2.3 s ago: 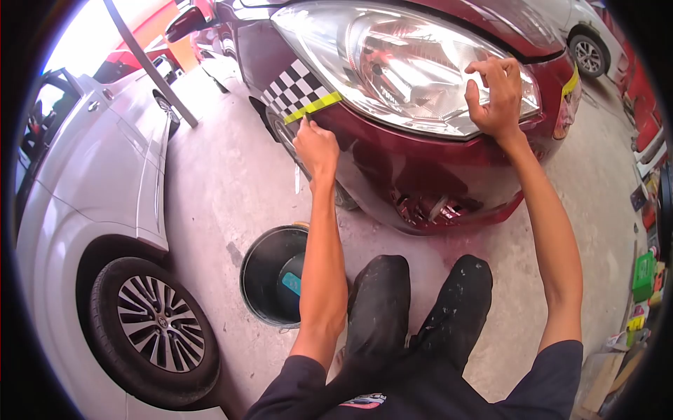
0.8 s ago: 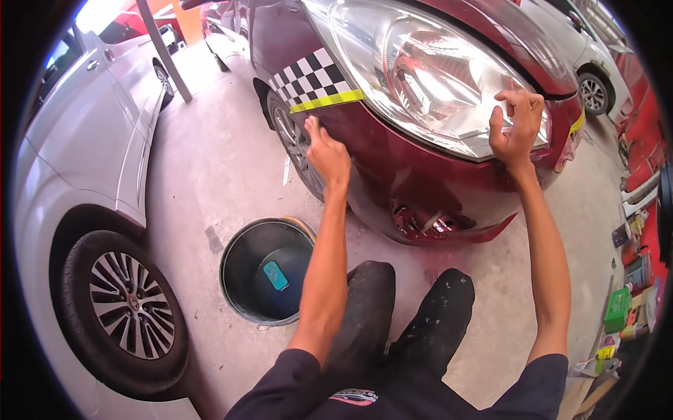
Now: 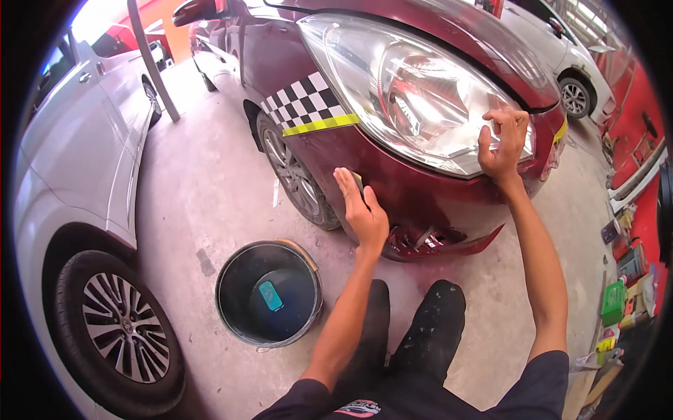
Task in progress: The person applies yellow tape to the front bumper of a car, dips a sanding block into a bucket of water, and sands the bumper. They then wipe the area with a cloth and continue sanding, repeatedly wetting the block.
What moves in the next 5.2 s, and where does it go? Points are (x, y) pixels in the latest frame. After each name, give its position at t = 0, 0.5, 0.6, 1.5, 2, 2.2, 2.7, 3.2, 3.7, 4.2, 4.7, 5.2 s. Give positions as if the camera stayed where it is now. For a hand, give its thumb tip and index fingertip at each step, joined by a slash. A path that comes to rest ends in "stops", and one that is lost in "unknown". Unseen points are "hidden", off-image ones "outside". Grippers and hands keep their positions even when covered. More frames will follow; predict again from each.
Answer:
small dark sanding block: (356, 182) (315, 140) (322, 145) (314, 146) (351, 173) (319, 149) (343, 161) (353, 162) (342, 152) (365, 167) (335, 147) (353, 160)
left hand: (355, 178)/(337, 161) (328, 156)/(316, 139) (330, 157)/(317, 139) (327, 158)/(317, 143) (347, 177)/(337, 159) (329, 163)/(322, 149) (350, 173)/(340, 154) (354, 171)/(344, 150) (355, 168)/(344, 148) (361, 173)/(351, 153) (347, 162)/(335, 144) (360, 170)/(348, 151)

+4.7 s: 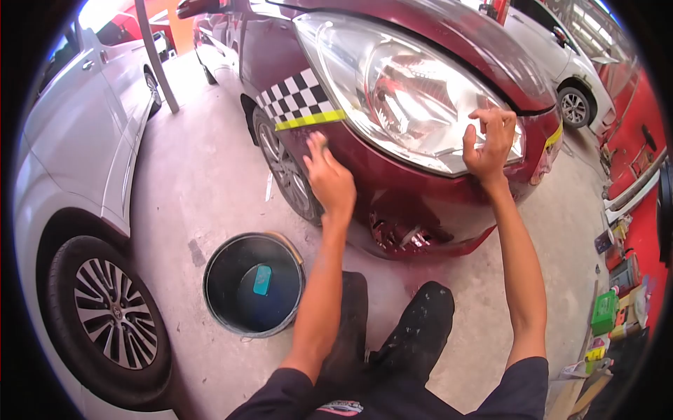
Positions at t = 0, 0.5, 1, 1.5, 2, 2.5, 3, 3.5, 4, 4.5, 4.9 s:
small dark sanding block: (323, 142) (339, 155) (325, 144) (347, 160) (336, 152) (333, 154) (329, 151) (319, 150) (335, 174) (302, 144) (311, 154)
left hand: (333, 156)/(323, 139) (345, 164)/(335, 145) (335, 159)/(325, 140) (344, 166)/(337, 148) (343, 164)/(333, 144) (337, 163)/(329, 149) (337, 164)/(327, 147) (327, 160)/(320, 148) (335, 179)/(325, 163) (315, 160)/(308, 146) (317, 164)/(308, 150)

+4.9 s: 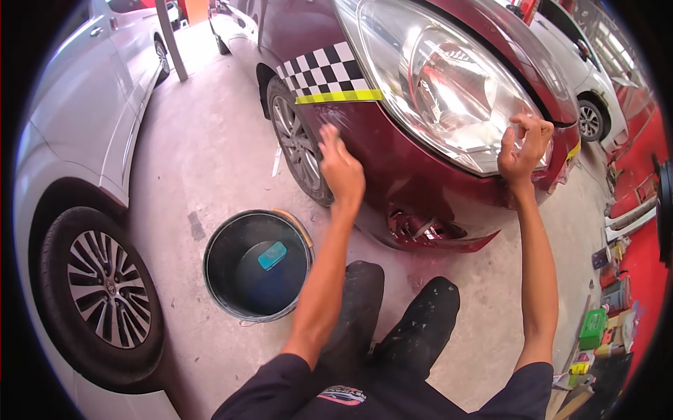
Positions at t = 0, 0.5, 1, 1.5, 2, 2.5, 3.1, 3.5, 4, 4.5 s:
small dark sanding block: (334, 132) (363, 169) (331, 127) (368, 160) (335, 122) (373, 153) (338, 119) (366, 139) (351, 124) (352, 128)
left hand: (341, 144)/(331, 128) (359, 170)/(351, 151) (340, 141)/(330, 124) (359, 161)/(352, 142) (349, 140)/(339, 122) (365, 156)/(358, 135) (348, 132)/(340, 117) (363, 145)/(354, 126) (356, 139)/(348, 122) (358, 140)/(350, 121)

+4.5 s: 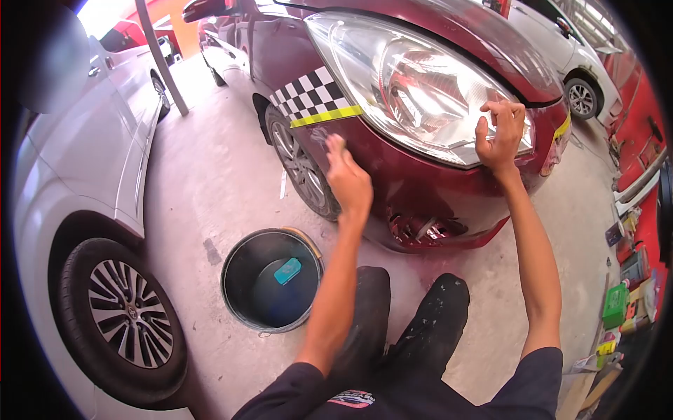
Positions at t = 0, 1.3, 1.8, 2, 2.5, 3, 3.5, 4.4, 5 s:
small dark sanding block: (341, 143) (340, 140) (358, 152) (344, 147) (353, 161) (320, 139) (356, 170) (327, 153) (332, 156)
left hand: (347, 153)/(338, 137) (345, 151)/(338, 136) (359, 161)/(350, 144) (346, 155)/(341, 144) (355, 167)/(347, 151) (330, 151)/(323, 141) (350, 171)/(342, 154) (336, 164)/(327, 151) (340, 169)/(331, 154)

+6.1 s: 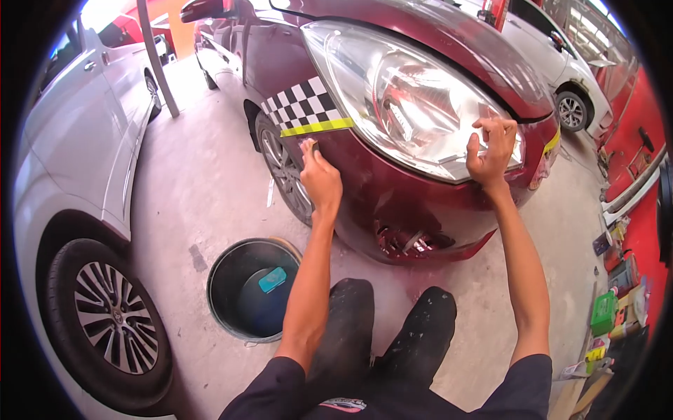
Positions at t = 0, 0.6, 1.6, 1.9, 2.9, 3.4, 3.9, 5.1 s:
small dark sanding block: (314, 147) (324, 150) (335, 155) (350, 164) (362, 174) (318, 143) (345, 159) (335, 172)
left hand: (323, 158)/(316, 144) (332, 164)/(325, 147) (342, 171)/(335, 153) (348, 172)/(340, 156) (354, 176)/(345, 158) (328, 154)/(320, 139) (343, 163)/(334, 147) (339, 183)/(331, 166)

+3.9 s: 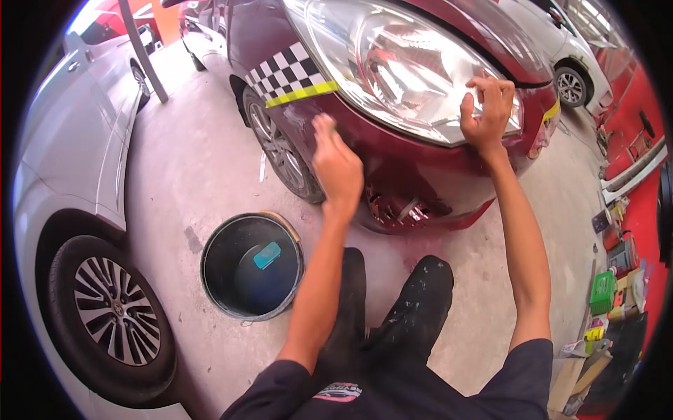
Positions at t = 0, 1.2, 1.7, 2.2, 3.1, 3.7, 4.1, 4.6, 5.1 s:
small dark sanding block: (331, 124) (321, 138) (316, 142) (329, 154) (271, 131) (259, 180) (253, 212) (248, 249) (227, 243)
blue cloth: (264, 287) (264, 287) (264, 287) (264, 287) (264, 287) (264, 287) (264, 287) (263, 266) (265, 252)
left hand: (328, 129)/(319, 112) (326, 150)/(318, 133) (324, 151)/(313, 137) (330, 162)/(322, 146) (269, 139)/(273, 145) (274, 290)/(272, 280) (279, 306)/(276, 299) (260, 263)/(254, 250) (243, 236)/(241, 237)
right hand: (466, 96)/(468, 86) (466, 94)/(469, 84) (466, 94)/(468, 83) (466, 92)/(468, 82) (468, 91)/(470, 80) (464, 93)/(471, 83) (471, 96)/(473, 86) (281, 230)/(279, 209) (269, 230)/(252, 239)

